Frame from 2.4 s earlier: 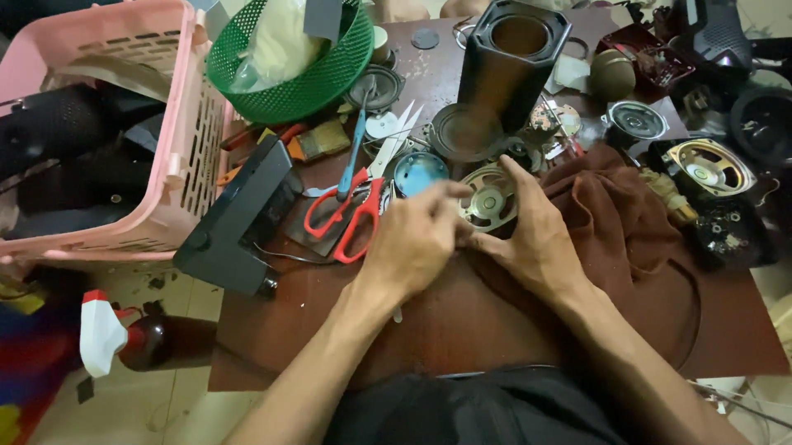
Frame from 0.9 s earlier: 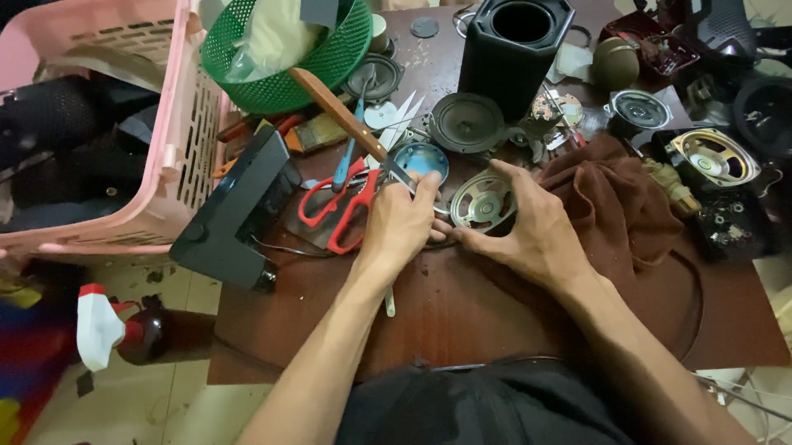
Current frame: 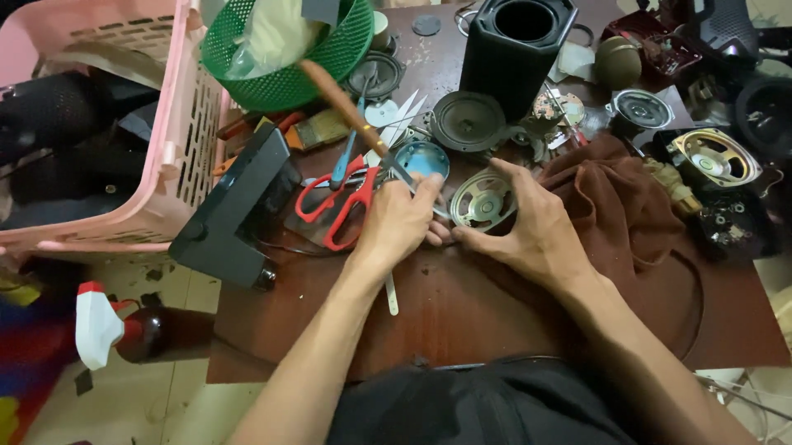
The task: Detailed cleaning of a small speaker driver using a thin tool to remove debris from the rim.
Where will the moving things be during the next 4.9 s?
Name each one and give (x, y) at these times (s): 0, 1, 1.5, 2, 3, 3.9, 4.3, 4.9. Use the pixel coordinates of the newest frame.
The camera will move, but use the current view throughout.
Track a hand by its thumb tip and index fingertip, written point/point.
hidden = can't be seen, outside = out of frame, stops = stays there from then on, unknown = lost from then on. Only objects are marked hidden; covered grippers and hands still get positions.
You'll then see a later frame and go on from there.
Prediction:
small metal-framed speaker driver: (483, 201) (479, 198) (502, 184) (503, 186) (603, 176) (510, 191) (512, 187) (483, 217)
knife with wooden handle: (369, 136) (278, 171) (313, 196) (339, 206) stops
thin metal tweezers: (391, 293) (391, 293) (391, 293) (391, 293) (391, 293) hidden hidden (424, 244)
left hand: (440, 179)/(445, 208) (347, 117)/(363, 120) (394, 148)/(400, 169) (441, 221)/(441, 190) (534, 287)/(550, 267) (460, 271)/(459, 260) (395, 291)/(411, 275) (439, 249)/(451, 233)
right hand: (459, 234)/(493, 159) (456, 231)/(493, 156) (472, 212)/(528, 142) (481, 212)/(523, 157) (619, 165)/(597, 156) (559, 167)/(523, 154) (552, 168)/(529, 166) (507, 185)/(500, 169)

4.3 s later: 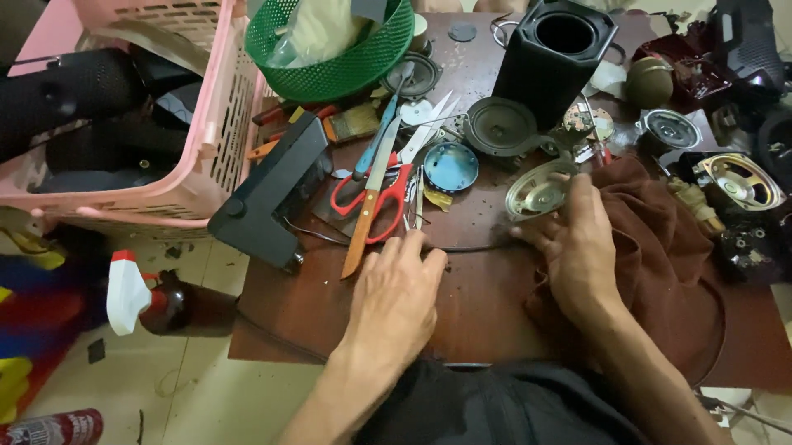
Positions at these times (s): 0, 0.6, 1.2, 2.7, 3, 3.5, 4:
small metal-framed speaker driver: (540, 193) (510, 220) (513, 226) (504, 228) stops
thin metal tweezers: hidden (458, 238) (456, 248) (455, 268) (474, 264) (485, 265) (467, 263)
left hand: (417, 284)/(433, 271) (470, 244)/(483, 230) (480, 239)/(482, 234) (469, 256)/(470, 256) (473, 256)/(480, 253) (472, 262)/(480, 258) (472, 255)/(476, 251)
right hand: (582, 177)/(557, 174) (538, 190)/(529, 174) (485, 261)/(529, 182) (476, 258)/(528, 174) (477, 262)/(522, 188) stops

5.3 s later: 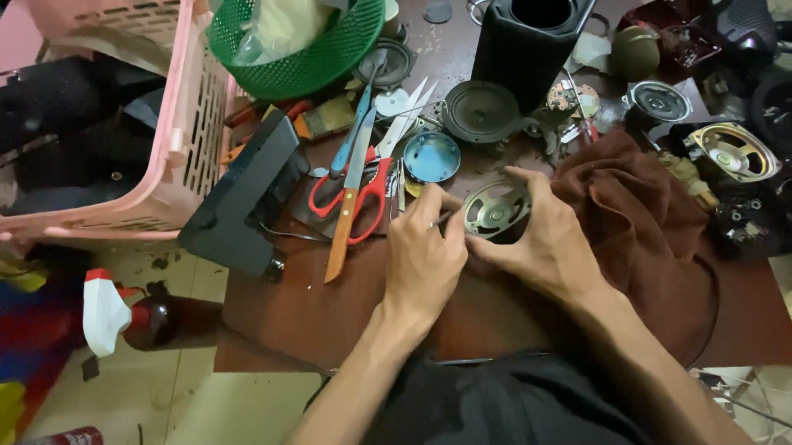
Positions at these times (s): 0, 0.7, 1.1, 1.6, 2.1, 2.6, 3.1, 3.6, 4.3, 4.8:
small metal-framed speaker driver: (497, 210) (498, 204) (501, 203) (498, 196) (501, 193) (501, 192) (502, 191) (504, 186) (503, 195) (506, 199)
thin metal tweezers: (442, 219) (436, 216) (444, 201) (447, 219) (451, 207) (449, 218) (459, 207) (456, 206) (455, 214) (445, 222)
left hand: (458, 213)/(457, 211) (456, 211)/(456, 210) (463, 199)/(465, 199) (461, 218)/(464, 212) (468, 203)/(465, 200) (466, 215)/(464, 210) (472, 207)/(470, 202) (470, 204)/(467, 201) (469, 209)/(469, 207) (469, 218)/(466, 215)
right hand: (469, 246)/(508, 168) (475, 238)/(508, 166) (477, 238)/(503, 165) (475, 234)/(519, 144) (471, 220)/(512, 148) (472, 221)/(510, 144) (479, 220)/(511, 149) (482, 217)/(523, 129) (479, 229)/(518, 161) (482, 228)/(517, 160)

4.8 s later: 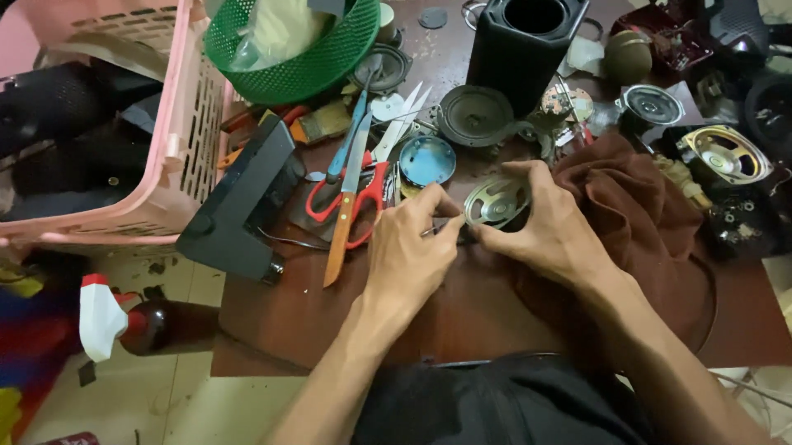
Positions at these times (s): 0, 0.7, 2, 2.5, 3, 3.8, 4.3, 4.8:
small metal-framed speaker driver: (497, 204) (498, 202) (497, 195) (496, 196) (482, 202) stops
thin metal tweezers: (437, 229) (449, 222) (442, 226) (450, 188) (416, 221) (437, 247) (447, 246) (428, 240)
left hand: (461, 224)/(458, 221) (464, 219)/(463, 216) (464, 217)/(459, 215) (470, 189)/(468, 187) (441, 212)/(439, 209) (453, 236)/(452, 235) (460, 237)/(459, 236) (455, 223)/(448, 224)
right hand: (474, 233)/(508, 165) (481, 231)/(508, 164) (470, 224)/(508, 156) (472, 227)/(505, 158) (496, 236)/(471, 180) (478, 229)/(486, 183) (478, 230)/(483, 184) (486, 223)/(496, 184)

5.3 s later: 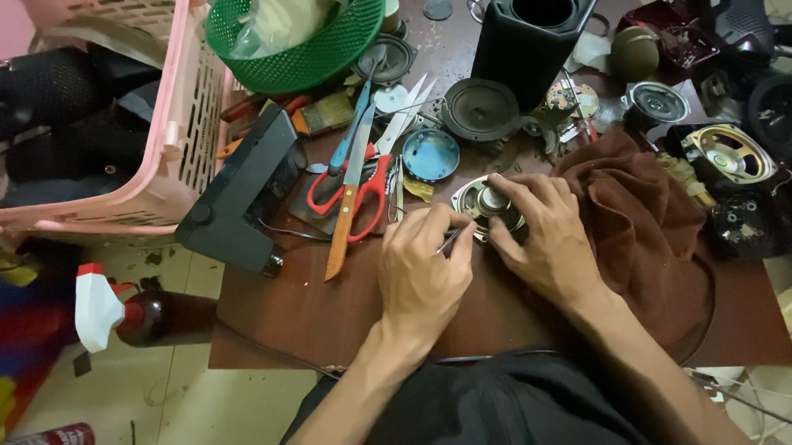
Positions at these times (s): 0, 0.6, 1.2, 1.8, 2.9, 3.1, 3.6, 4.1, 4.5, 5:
thin metal tweezers: (448, 241) (455, 229) (459, 225) (479, 240) (477, 254) (481, 251) (475, 254) (482, 249) (480, 251) (473, 251)
left hand: (471, 229)/(467, 227) (483, 213)/(481, 214) (485, 212)/(479, 210) (493, 214)/(493, 219) (493, 223)/(487, 229) stops
right hand: (493, 224)/(488, 181) (492, 219)/(497, 179) (492, 220)/(495, 182) (494, 216)/(498, 179) (494, 225)/(509, 205) (496, 222)/(509, 204) (491, 222)/(509, 201) stops

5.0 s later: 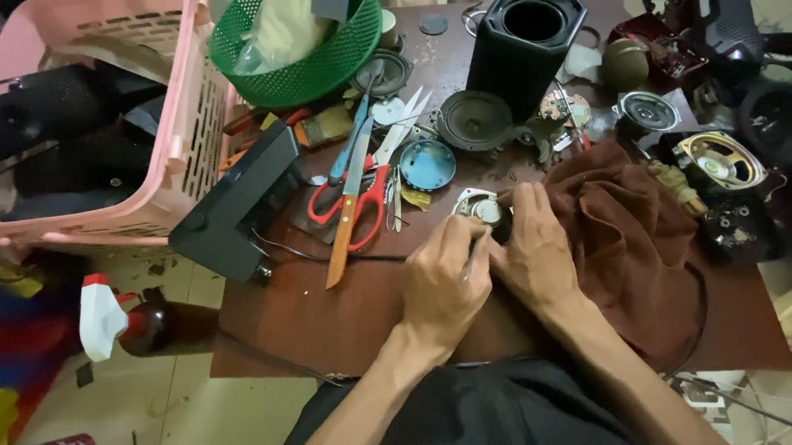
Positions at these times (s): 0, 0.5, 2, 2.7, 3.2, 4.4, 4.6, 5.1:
left hand: (488, 230)/(484, 238) (488, 228)/(482, 230) (485, 228)/(483, 236) (489, 224)/(484, 226) (484, 221)/(483, 227) (484, 224)/(486, 220) (487, 221)/(488, 224) (491, 224)/(485, 232)

